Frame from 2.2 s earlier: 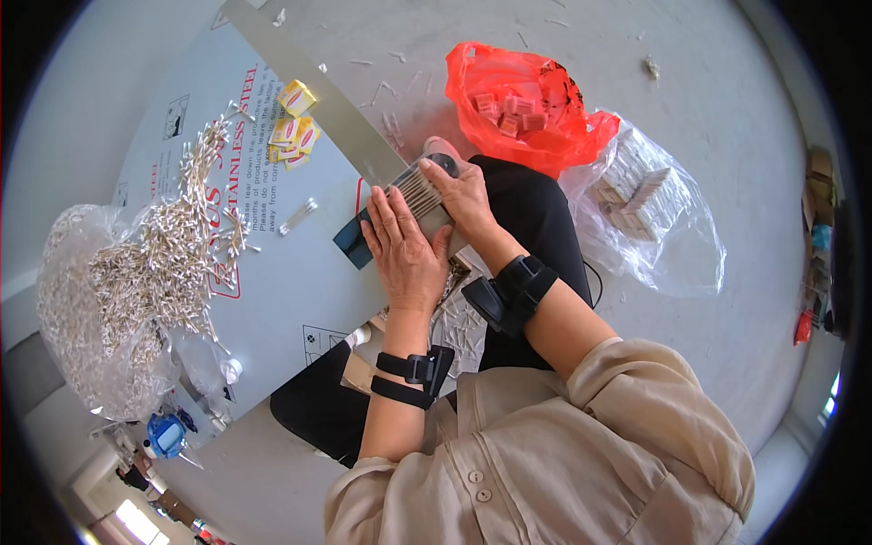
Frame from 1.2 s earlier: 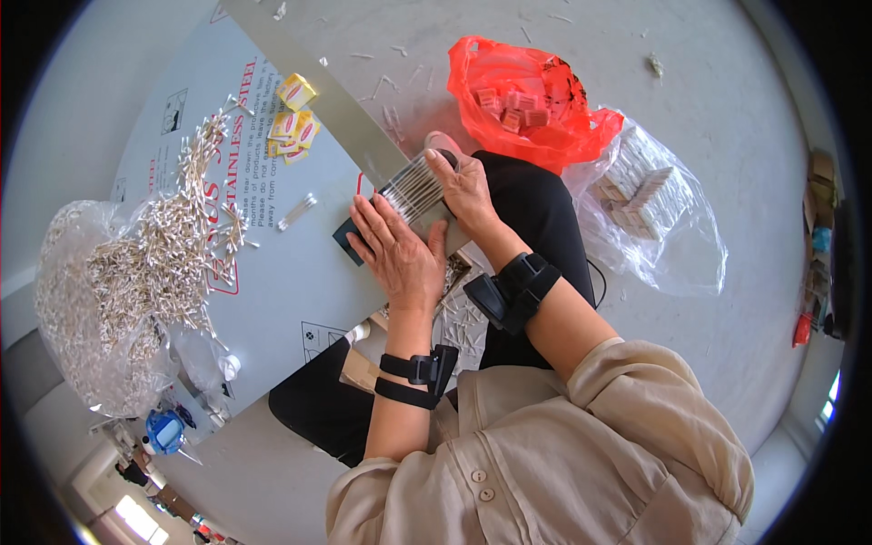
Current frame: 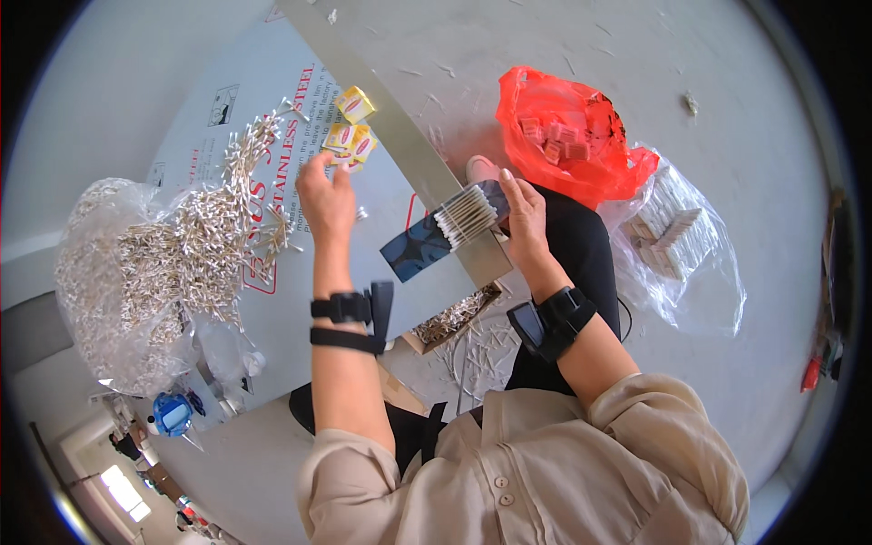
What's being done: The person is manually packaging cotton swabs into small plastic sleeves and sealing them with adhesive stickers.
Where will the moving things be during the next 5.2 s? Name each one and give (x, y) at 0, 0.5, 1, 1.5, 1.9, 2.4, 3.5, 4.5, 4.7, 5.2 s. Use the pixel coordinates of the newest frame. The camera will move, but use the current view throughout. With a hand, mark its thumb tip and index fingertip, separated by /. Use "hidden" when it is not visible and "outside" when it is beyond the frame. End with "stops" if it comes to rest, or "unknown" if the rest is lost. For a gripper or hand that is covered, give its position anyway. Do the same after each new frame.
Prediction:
yellow paper label: hidden (330, 139) (314, 168) (401, 213) (427, 261) (429, 245) (446, 234) (457, 220) (453, 220) (459, 216)
white-backed paper label: hidden hidden hidden (349, 210) (302, 171) stops
left hand: (343, 166)/(329, 157) (333, 140)/(321, 144) (321, 170)/(317, 171) (358, 216)/(348, 203) (421, 268)/(419, 276) (420, 243)/(419, 254) (436, 230)/(431, 241) (440, 219)/(439, 229) (434, 225)/(438, 234) (443, 226)/(427, 211)
right hand: (502, 174)/(494, 189) (512, 174)/(502, 188) (493, 181)/(508, 173) (406, 216)/(415, 220) (435, 266)/(441, 273) (492, 200)/(509, 191) (473, 201)/(474, 195) (476, 194)/(479, 201) stops

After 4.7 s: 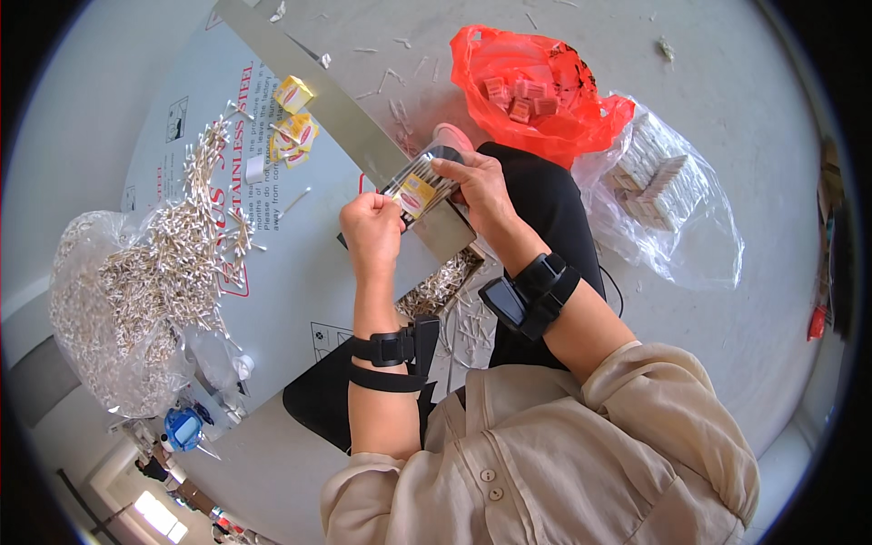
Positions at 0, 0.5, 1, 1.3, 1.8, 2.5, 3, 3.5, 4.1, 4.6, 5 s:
yellow paper label: (414, 193) (419, 188) (425, 184) (415, 190) (418, 187) (419, 188) (419, 188) (420, 186) (433, 183) (423, 189) (421, 188)
left hand: (394, 202)/(399, 211) (402, 201)/(384, 188) (461, 223)/(417, 172) (433, 219)/(370, 189) (454, 232)/(384, 207) (453, 223)/(390, 188) (453, 222)/(388, 188) (451, 222)/(392, 185) (454, 212)/(425, 166) (441, 202)/(419, 175) (430, 190)/(424, 175)
right hand: (433, 162)/(435, 168) (439, 158)/(440, 168) (449, 169)/(456, 179) (446, 168)/(463, 178) (443, 171)/(462, 176) (433, 170)/(430, 167) (443, 177)/(440, 174) stops

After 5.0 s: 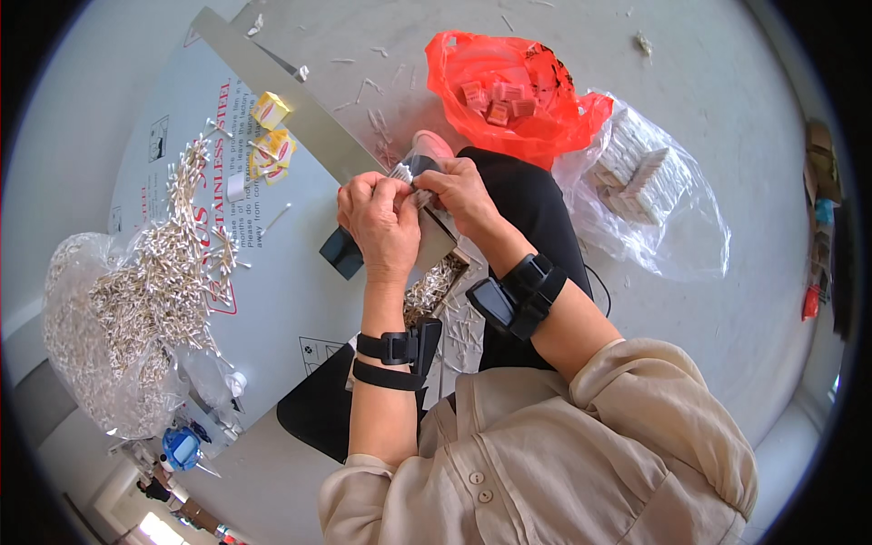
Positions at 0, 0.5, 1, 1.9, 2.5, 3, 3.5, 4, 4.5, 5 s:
left hand: (410, 199)/(403, 185) (416, 208)/(367, 180) (422, 221)/(351, 203) (437, 234)/(368, 209) (388, 229)/(382, 222) (386, 222)/(383, 220) (386, 218)/(382, 218) (385, 218)/(382, 220) (388, 221)/(383, 218) (437, 223)/(385, 184)
right hand: (418, 180)/(419, 185) (411, 171)/(415, 177) (401, 162)/(404, 166) (422, 181)/(429, 195) (432, 182)/(434, 192) (431, 187)/(438, 192) (425, 181)/(430, 187) (421, 175)/(423, 177) (423, 185)/(429, 186) (416, 168)/(422, 176)

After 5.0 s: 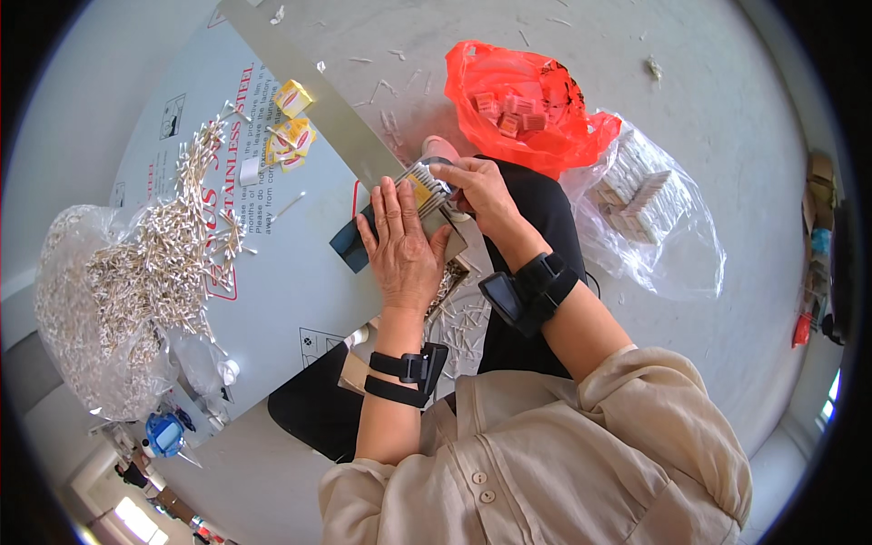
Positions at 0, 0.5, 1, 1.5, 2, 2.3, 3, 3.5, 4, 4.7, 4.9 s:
left hand: (448, 224)/(401, 182) (445, 225)/(401, 182) (440, 228)/(374, 198) (450, 236)/(380, 212) (447, 228)/(374, 204) unknown
right hand: (432, 169)/(436, 178) (420, 159)/(425, 163) (438, 173)/(440, 178) (436, 171)/(443, 186) (437, 171)/(444, 187) (437, 172)/(445, 187) (438, 170)/(441, 189) (457, 156)/(456, 176) (411, 268)/(415, 270) (347, 286)/(352, 285) (341, 284)/(346, 283)

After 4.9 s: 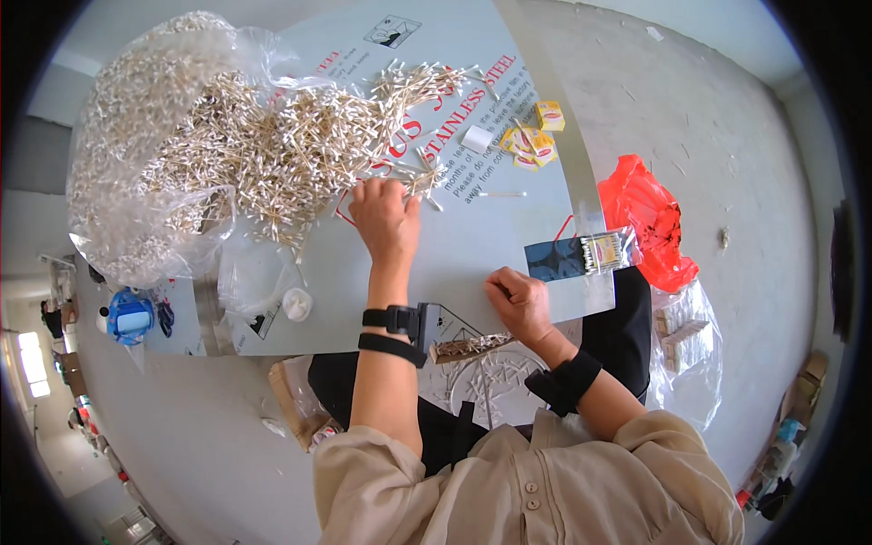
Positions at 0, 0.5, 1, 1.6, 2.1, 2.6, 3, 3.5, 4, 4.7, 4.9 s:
small bunch of cotton swabs: (418, 183) (415, 177) (411, 178) (427, 182) (447, 218) (454, 222) (461, 204) (455, 231) (455, 231) (452, 243) (461, 257)
left hand: (408, 198)/(399, 191) (456, 312)/(450, 312) (408, 217)/(401, 214) (413, 202)/(408, 190) (420, 217)/(416, 204) (432, 242)/(427, 231) (437, 206)/(435, 200) (420, 266)/(417, 250) (418, 263)/(415, 257) (395, 249)/(389, 250) (411, 262)/(406, 261)
right hand: (491, 286)/(495, 287) (491, 284)/(495, 284) (489, 286)/(492, 286) (485, 287)/(484, 267) (469, 266)/(480, 256) (479, 225)/(485, 227) (504, 257)/(509, 257) (485, 224)/(491, 214) (486, 262)/(492, 242) (490, 277)/(492, 272) (481, 282)/(481, 279)

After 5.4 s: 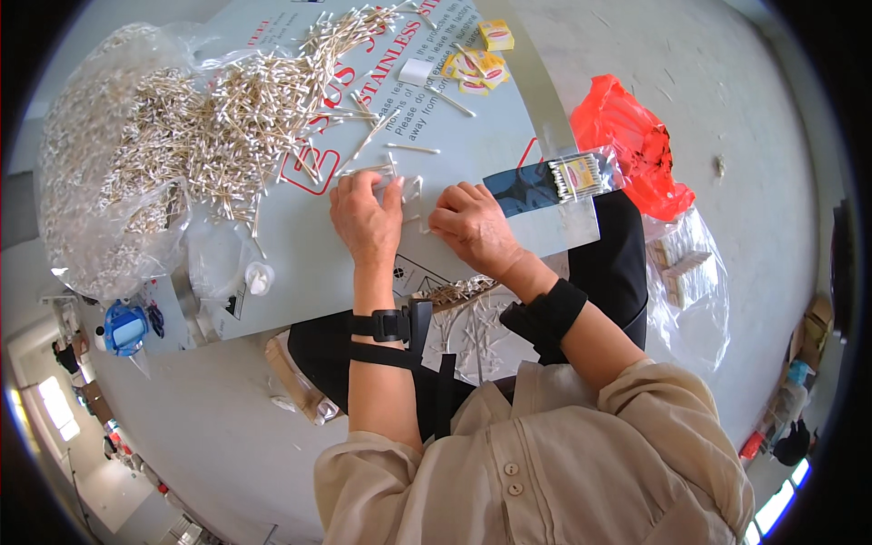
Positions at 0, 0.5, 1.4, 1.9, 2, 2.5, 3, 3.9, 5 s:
small bunch of cotton swabs: (407, 199) (428, 212) (437, 208) (443, 212) (441, 211) (448, 199) (455, 208) (462, 215) (481, 202)
left hand: (388, 185)/(379, 187) (390, 221)/(367, 201) (404, 194)/(403, 192) (410, 241)/(409, 233) (382, 211)/(380, 195) (420, 187)/(419, 174) (425, 197)/(425, 186) (409, 214)/(375, 184) (435, 220)/(437, 212)
right hand: (440, 231)/(440, 227) (444, 237)/(444, 196) (459, 227)/(452, 194) (468, 220)/(451, 180) (463, 222)/(445, 182) (454, 223)/(452, 208) (463, 226)/(466, 218) (481, 188)/(475, 162) (486, 195)/(479, 181)

